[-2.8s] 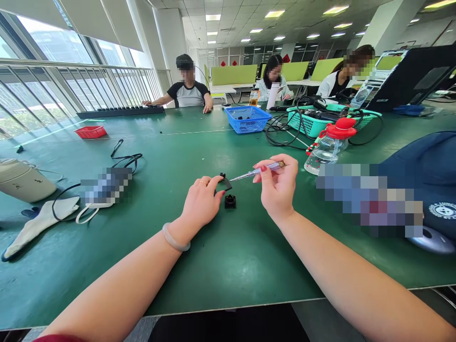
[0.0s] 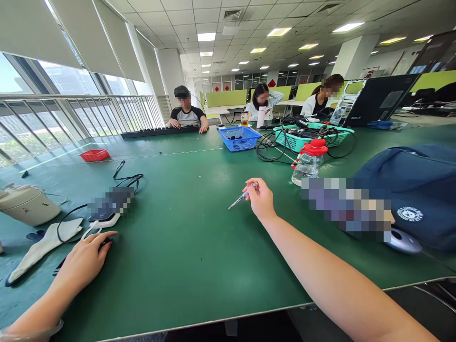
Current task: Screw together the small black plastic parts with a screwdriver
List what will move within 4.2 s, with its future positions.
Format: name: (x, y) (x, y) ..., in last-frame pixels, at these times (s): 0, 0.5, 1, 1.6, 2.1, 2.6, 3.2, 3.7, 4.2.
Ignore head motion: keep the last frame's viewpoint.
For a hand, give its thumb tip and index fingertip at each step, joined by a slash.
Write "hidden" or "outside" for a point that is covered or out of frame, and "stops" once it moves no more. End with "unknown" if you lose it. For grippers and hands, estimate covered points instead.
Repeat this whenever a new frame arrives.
square black plastic block: hidden (94, 257) (94, 257) (94, 257) (94, 257) (94, 257) (97, 253) (222, 217) (224, 220)
flat black plastic bracket: (58, 268) (70, 261) (79, 255) (78, 255) (80, 252) (82, 249) (87, 258) (226, 219) (231, 222)
right hand: (246, 183)/(246, 185) (246, 183)/(246, 185) (245, 184)/(246, 185) (245, 184)/(246, 185) (244, 184)/(245, 186) (244, 184)/(244, 186) (244, 184)/(244, 185) (237, 195)/(234, 189) (240, 190)/(240, 195)

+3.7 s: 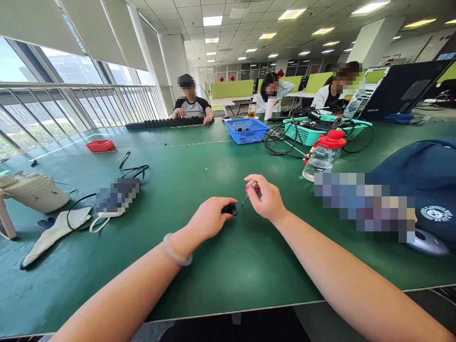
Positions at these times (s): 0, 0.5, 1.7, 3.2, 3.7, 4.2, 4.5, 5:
left hand: (228, 216)/(236, 204) (235, 222)/(237, 199) (234, 218)/(233, 208) stops
right hand: (246, 187)/(243, 181) (250, 181)/(249, 187) (250, 178)/(255, 169) (252, 175)/(253, 166) (252, 173)/(256, 170) (248, 176)/(251, 174) (254, 173)/(257, 171) (253, 175)/(255, 169)

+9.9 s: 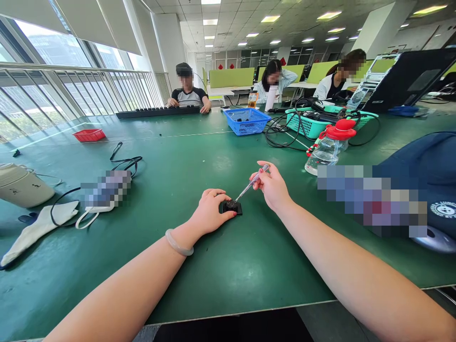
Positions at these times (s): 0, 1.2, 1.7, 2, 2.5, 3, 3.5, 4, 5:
right hand: (254, 165)/(257, 164) (252, 165)/(256, 166) (249, 171)/(252, 172) (251, 174)/(254, 173) (254, 172)/(255, 170) (252, 169)/(254, 168) (255, 167)/(256, 159) (252, 165)/(253, 160) (250, 170)/(252, 170)

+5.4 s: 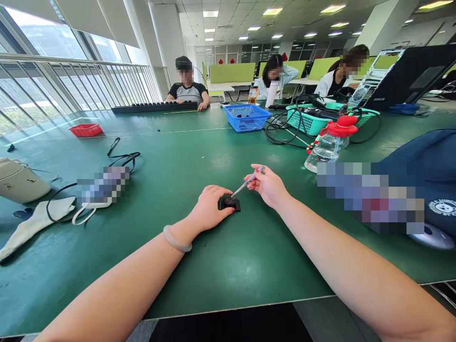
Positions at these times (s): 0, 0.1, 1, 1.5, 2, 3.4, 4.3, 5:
clear-handled screwdriver: (248, 182) (247, 181) (250, 183) (250, 179) (248, 193) (251, 188) (248, 186) (249, 176)
small black pronged mount: (229, 199) (229, 199) (230, 200) (227, 197) (223, 195) (230, 184) (229, 179) (229, 179)
left hand: (232, 209)/(234, 197) (232, 209)/(234, 198) (232, 208)/(234, 199) (228, 204)/(230, 196) (226, 203)/(224, 194) (226, 204)/(227, 196) stops
right hand: (250, 168)/(252, 166) (250, 168)/(253, 166) (252, 167)/(254, 166) (251, 163)/(258, 168) (237, 190)/(242, 199) (242, 183)/(245, 195) (245, 171)/(247, 190) (250, 168)/(254, 176)

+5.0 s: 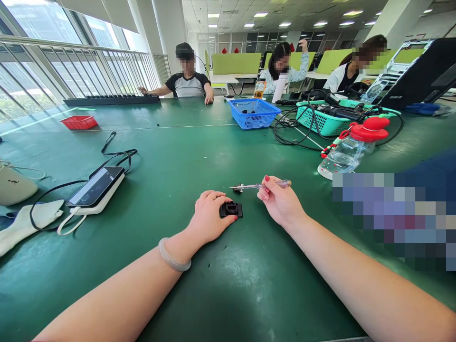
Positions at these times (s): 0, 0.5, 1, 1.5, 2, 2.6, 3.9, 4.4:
clear-handled screwdriver: (261, 186) (266, 188) (257, 194) (265, 192) (256, 196) (253, 207) (259, 200) (257, 189)
right hand: (263, 177)/(267, 185) (267, 176)/(265, 186) (245, 193)/(255, 194) (268, 184)/(260, 191) (251, 191)/(253, 197) (247, 212)/(254, 197) (260, 200)/(260, 187) (258, 184)/(258, 176)

